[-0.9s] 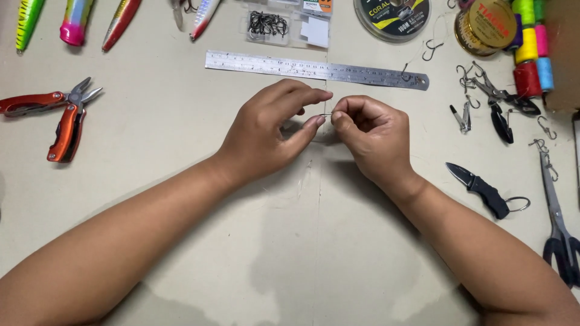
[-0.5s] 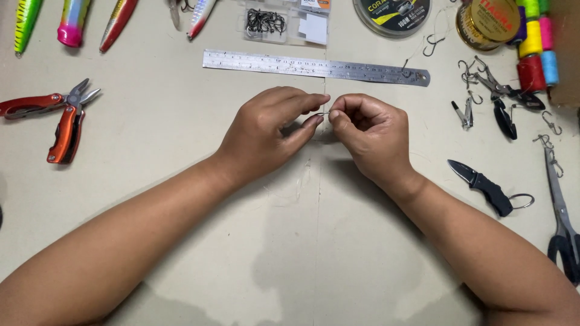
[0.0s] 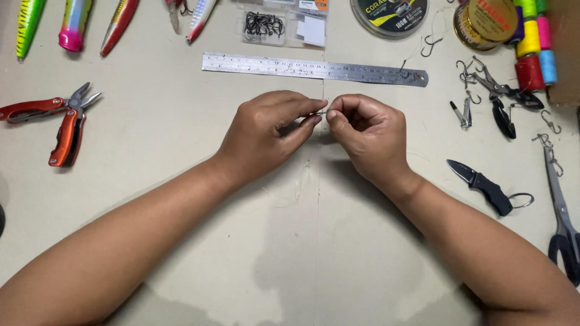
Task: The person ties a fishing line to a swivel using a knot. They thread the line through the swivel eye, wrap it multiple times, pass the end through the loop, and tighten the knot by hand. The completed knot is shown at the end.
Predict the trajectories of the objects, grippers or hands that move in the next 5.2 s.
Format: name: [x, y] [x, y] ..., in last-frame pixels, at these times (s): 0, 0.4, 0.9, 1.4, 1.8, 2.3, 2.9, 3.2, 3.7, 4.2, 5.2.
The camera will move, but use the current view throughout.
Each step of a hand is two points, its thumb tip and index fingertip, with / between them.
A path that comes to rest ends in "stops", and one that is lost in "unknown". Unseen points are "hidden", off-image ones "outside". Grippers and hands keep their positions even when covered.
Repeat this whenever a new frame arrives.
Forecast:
small metal fishing hook: [321, 113] [321, 113] [323, 113] [324, 113] [319, 114] [324, 106] [322, 78] [322, 80] [318, 85] [341, 78] hidden
thin clear fishing line: [304, 172] [304, 172] [303, 174] [301, 177] [301, 177] [301, 166] hidden hidden hidden hidden [248, 200]
left hand: [317, 117]/[326, 104] [317, 117]/[326, 106] [318, 117]/[324, 107] [306, 118]/[323, 111] [298, 116]/[320, 107] [298, 103]/[318, 80] [345, 94]/[354, 104] [337, 100]/[335, 117] [330, 101]/[324, 110] [314, 95]/[315, 87] [305, 84]/[302, 107]
right hand: [331, 111]/[328, 113] [329, 113]/[328, 114] [329, 111]/[328, 114] [332, 111]/[331, 115] [331, 113]/[331, 115] [337, 102]/[336, 103] [339, 79]/[336, 79] [340, 82]/[337, 82] [336, 90]/[332, 87] [357, 83]/[353, 83] [336, 113]/[335, 114]

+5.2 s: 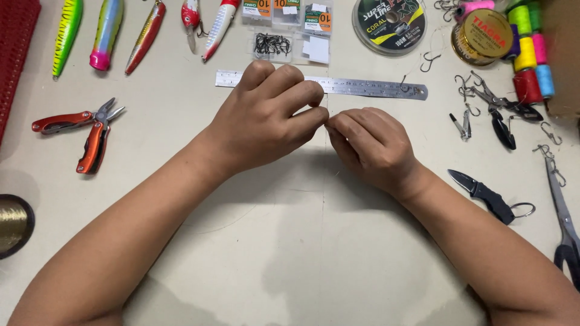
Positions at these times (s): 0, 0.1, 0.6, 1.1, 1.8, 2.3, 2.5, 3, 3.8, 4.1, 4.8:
small metal fishing hook: hidden hidden [324, 120] [311, 125] [324, 119] [323, 114] [322, 114] [324, 112] [324, 114] [316, 111] [314, 116]
left hand: [307, 97]/[304, 118] [311, 97]/[308, 116] [317, 102]/[322, 109] [318, 123]/[313, 122] [315, 124]/[319, 119] [317, 112]/[325, 116] [317, 112]/[327, 112] [315, 111]/[324, 110] [316, 114]/[323, 111] [247, 97]/[246, 61] [99, 130]/[76, 118]
right hand: [335, 124]/[335, 125] [337, 122]/[334, 123] [336, 119]/[333, 122] [331, 126]/[325, 128] [331, 115]/[326, 119] [330, 111]/[326, 116] [329, 110]/[325, 113] [337, 108]/[331, 112] [333, 113]/[331, 112] [331, 114]/[329, 116] [328, 118]/[328, 122]

